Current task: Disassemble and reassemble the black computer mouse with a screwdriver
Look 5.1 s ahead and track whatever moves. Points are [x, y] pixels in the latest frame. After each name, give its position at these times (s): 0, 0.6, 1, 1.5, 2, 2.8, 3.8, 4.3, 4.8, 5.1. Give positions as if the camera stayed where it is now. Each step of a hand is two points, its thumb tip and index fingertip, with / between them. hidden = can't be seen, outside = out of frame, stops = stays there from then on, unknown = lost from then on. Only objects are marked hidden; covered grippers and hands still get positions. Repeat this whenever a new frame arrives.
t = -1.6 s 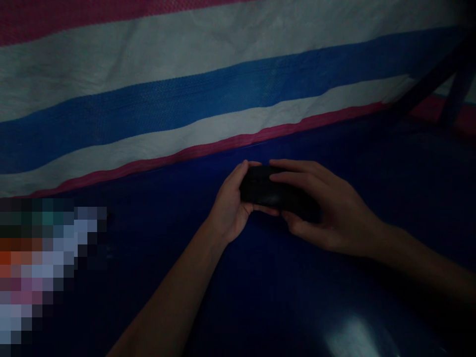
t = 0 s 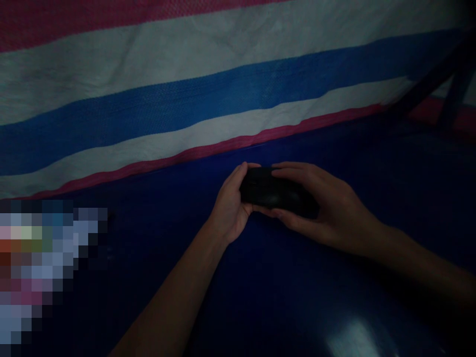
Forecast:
right hand: [276, 210]/[272, 176] [276, 211]/[271, 176] [276, 210]/[271, 176] [276, 211]/[270, 176] [276, 210]/[271, 176] [275, 212]/[269, 177] [287, 174]/[274, 173] [282, 188]/[273, 169] [273, 212]/[271, 175] [272, 211]/[270, 176]

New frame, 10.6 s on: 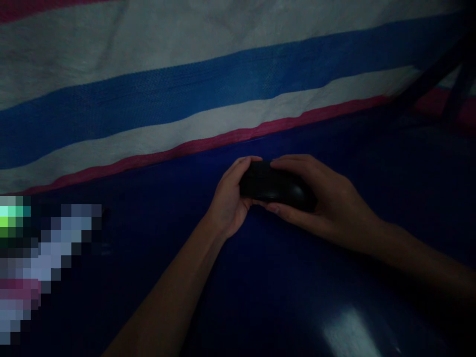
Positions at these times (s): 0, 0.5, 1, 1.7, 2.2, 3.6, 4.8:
black computer mouse: [277, 185] [288, 170] [281, 161] [268, 202] [265, 204] stops
left hand: [249, 157]/[261, 161] [258, 149]/[276, 157] [242, 146]/[272, 153] [278, 162]/[280, 166] [270, 161]/[273, 163] stops
right hand: [272, 207]/[269, 168] [299, 156]/[292, 153] [313, 139]/[298, 144] [292, 167]/[280, 161] [286, 187]/[278, 185] [285, 190]/[279, 186] [306, 175]/[309, 176]

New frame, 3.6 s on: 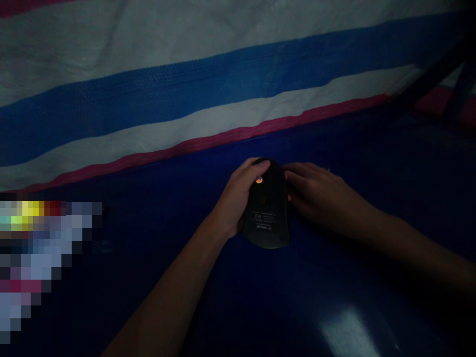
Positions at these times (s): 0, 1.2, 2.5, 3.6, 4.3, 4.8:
black computer mouse: [266, 203] [266, 204] [266, 204] [265, 205] [267, 211] [274, 218]
tiny screw: hidden hidden hidden hidden [296, 163] [282, 179]
left hand: [272, 160]/[275, 163] [271, 161]/[275, 163] [273, 160]/[276, 163] [273, 160]/[276, 163] [278, 168]/[281, 168] [279, 176]/[291, 175]
right hand: [285, 189]/[278, 185] [306, 174]/[309, 175] [311, 174]/[305, 179] [308, 170]/[305, 173] [301, 166]/[297, 169] [286, 181]/[283, 183]

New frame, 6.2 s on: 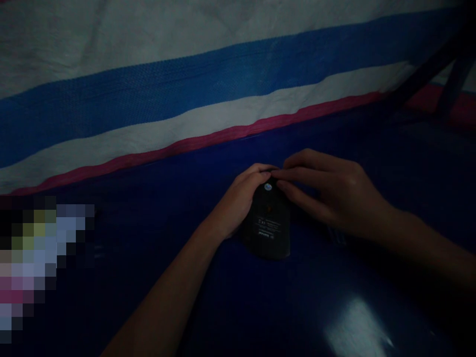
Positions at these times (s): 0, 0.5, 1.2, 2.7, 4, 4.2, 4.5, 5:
black computer mouse: [268, 214] [267, 214] [272, 226] [278, 231] stops
screwdriver with translucent purple handle: [335, 234] [335, 234] hidden [316, 132] [346, 157] [350, 162] [352, 159] [344, 149]
left hand: [271, 174]/[280, 172] [275, 172]/[278, 173] [285, 183]/[293, 181] [288, 187]/[294, 191] stops
right hand: [283, 185]/[271, 183] [302, 182]/[273, 173] [356, 237]/[321, 226] [305, 154]/[293, 147] [298, 173]/[302, 166] [299, 177]/[309, 171] [302, 179]/[311, 172] [305, 167]/[304, 163]

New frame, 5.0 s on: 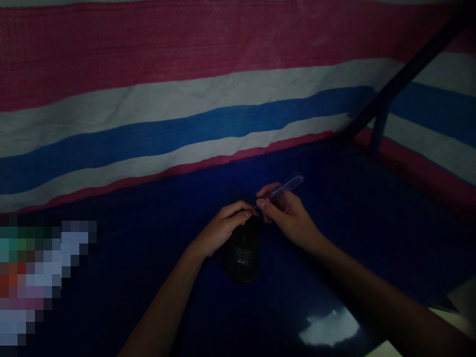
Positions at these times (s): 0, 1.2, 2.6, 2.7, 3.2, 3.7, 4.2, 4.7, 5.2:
screwdriver with translucent purple handle: [280, 191] [286, 206] [296, 209] [294, 210] [290, 215] [289, 214] [287, 212] [282, 210] [282, 210]
left hand: [252, 213]/[256, 216] [253, 217]/[256, 220] [251, 214]/[261, 215] [251, 213]/[260, 214] [251, 211]/[260, 213] [250, 211]/[259, 204] stops
right hand: [256, 202]/[259, 197] [254, 214]/[254, 215] [261, 215]/[262, 218] [261, 216]/[261, 219] [257, 214]/[256, 217] stops

